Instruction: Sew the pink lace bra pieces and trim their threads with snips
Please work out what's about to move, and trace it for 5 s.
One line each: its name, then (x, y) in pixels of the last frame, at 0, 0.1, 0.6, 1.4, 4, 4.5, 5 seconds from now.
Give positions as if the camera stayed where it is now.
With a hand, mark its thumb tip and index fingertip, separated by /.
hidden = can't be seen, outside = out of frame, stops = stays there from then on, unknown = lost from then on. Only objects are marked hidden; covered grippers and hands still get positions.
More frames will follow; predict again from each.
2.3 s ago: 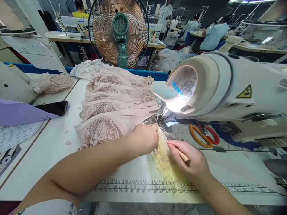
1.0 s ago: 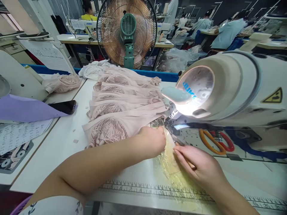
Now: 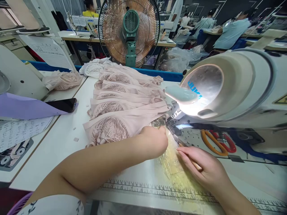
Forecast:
wooden-handled awl: (192, 161) (194, 162) (213, 175) (214, 167) hidden hidden hidden
pink lace bra: hidden hidden hidden hidden outside hidden (111, 146)
left hand: (159, 150)/(164, 143) (158, 150)/(164, 144) (152, 153)/(164, 148) (165, 152)/(161, 138) outside unknown
right hand: (182, 155)/(176, 155) (184, 157)/(178, 157) (199, 168)/(194, 167) (198, 161)/(192, 159) unknown

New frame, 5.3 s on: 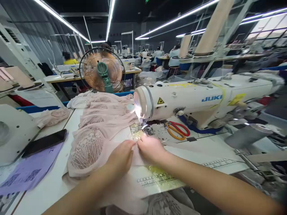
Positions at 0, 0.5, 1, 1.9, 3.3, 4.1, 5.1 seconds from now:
wooden-handled awl: hidden (189, 164) (185, 160) (180, 156) (185, 161) (183, 163) (177, 146)
pink lace bra: (101, 156) (106, 156) (108, 153) (109, 150) (107, 146) (104, 147) (119, 167)
left hand: (130, 150)/(135, 145) (150, 153)/(144, 140) (149, 148)/(144, 138) (146, 149)/(149, 147) (139, 144)/(145, 142) (136, 137)/(139, 134) (89, 144)/(92, 148)
right hand: (142, 146)/(142, 145) (170, 170)/(155, 165) (167, 164)/(154, 161) (158, 158)/(149, 154) (165, 164)/(154, 159) (161, 171)/(149, 166) (170, 142)/(174, 151)

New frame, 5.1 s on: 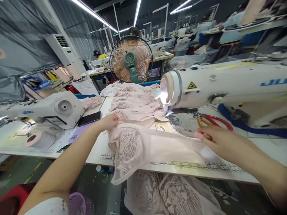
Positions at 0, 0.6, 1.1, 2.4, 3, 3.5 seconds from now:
wooden-handled awl: (207, 136) (193, 151) hidden (222, 153) (223, 151) (217, 148)
pink lace bra: (141, 143) (139, 141) (139, 138) (140, 137) (137, 131) (134, 124)
left hand: (118, 123)/(120, 126) (162, 119)/(160, 118) (162, 129)/(164, 131) (165, 130)/(166, 127) (168, 133)/(167, 131) (165, 132)/(168, 132)
right hand: (198, 131)/(202, 141) (161, 147)/(154, 139) (162, 146)/(151, 139) (191, 150)/(175, 138) (191, 147)/(175, 136) (189, 149)/(171, 134)

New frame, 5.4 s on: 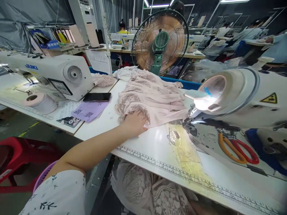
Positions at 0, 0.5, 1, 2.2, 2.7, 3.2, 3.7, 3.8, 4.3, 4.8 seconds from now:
wooden-handled awl: hidden hidden hidden (242, 176) (235, 173) (237, 169) (241, 172) (241, 175) (250, 185) (249, 186)
pink lace bra: (146, 112) (157, 91) stops
pink lace bra: (155, 191) (208, 209) (148, 144) (132, 124) (132, 123) (130, 123) (131, 121) (131, 121) (131, 120) (130, 117)
left hand: (147, 128)/(146, 118) outside (136, 119)/(130, 124) (188, 147)/(183, 132) (185, 141)/(182, 127) (175, 139)/(181, 138) (174, 134)/(182, 137) (172, 133)/(182, 136) (172, 130)/(181, 134) (174, 128)/(180, 131)

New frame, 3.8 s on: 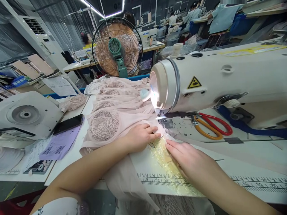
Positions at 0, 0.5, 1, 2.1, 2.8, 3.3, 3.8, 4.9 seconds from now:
wooden-handled awl: (218, 160) (228, 169) (229, 170) hidden hidden (183, 151) (200, 158) (208, 163)
pink lace bra: (117, 134) (118, 132) (116, 130) (129, 144) (127, 145) (126, 145) (124, 146) (128, 145)
left hand: (149, 137)/(159, 136) (149, 134)/(159, 134) (150, 131)/(157, 131) unknown
right hand: (184, 157)/(166, 147) (188, 163)/(171, 154) (190, 165)/(172, 155) outside (175, 147)/(168, 149) (150, 151)/(144, 143) (163, 159)/(154, 151) (170, 161)/(160, 152)

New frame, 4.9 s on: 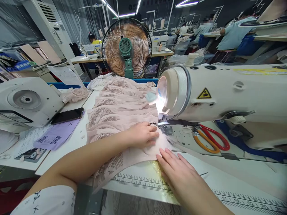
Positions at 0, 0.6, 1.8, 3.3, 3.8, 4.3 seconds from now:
wooden-handled awl: (203, 174) (201, 171) (196, 160) hidden hidden hidden
pink lace bra: (126, 145) (125, 140) (120, 126) (115, 127) (109, 137) (109, 137)
left hand: (155, 144)/(157, 135) (154, 140)/(157, 132) (151, 136)/(155, 135) (115, 142)/(116, 130) (125, 188)/(124, 168) (95, 200)/(112, 178)
right hand: (165, 167)/(156, 157) (163, 163)/(156, 153) (160, 152)/(156, 142) outside unknown

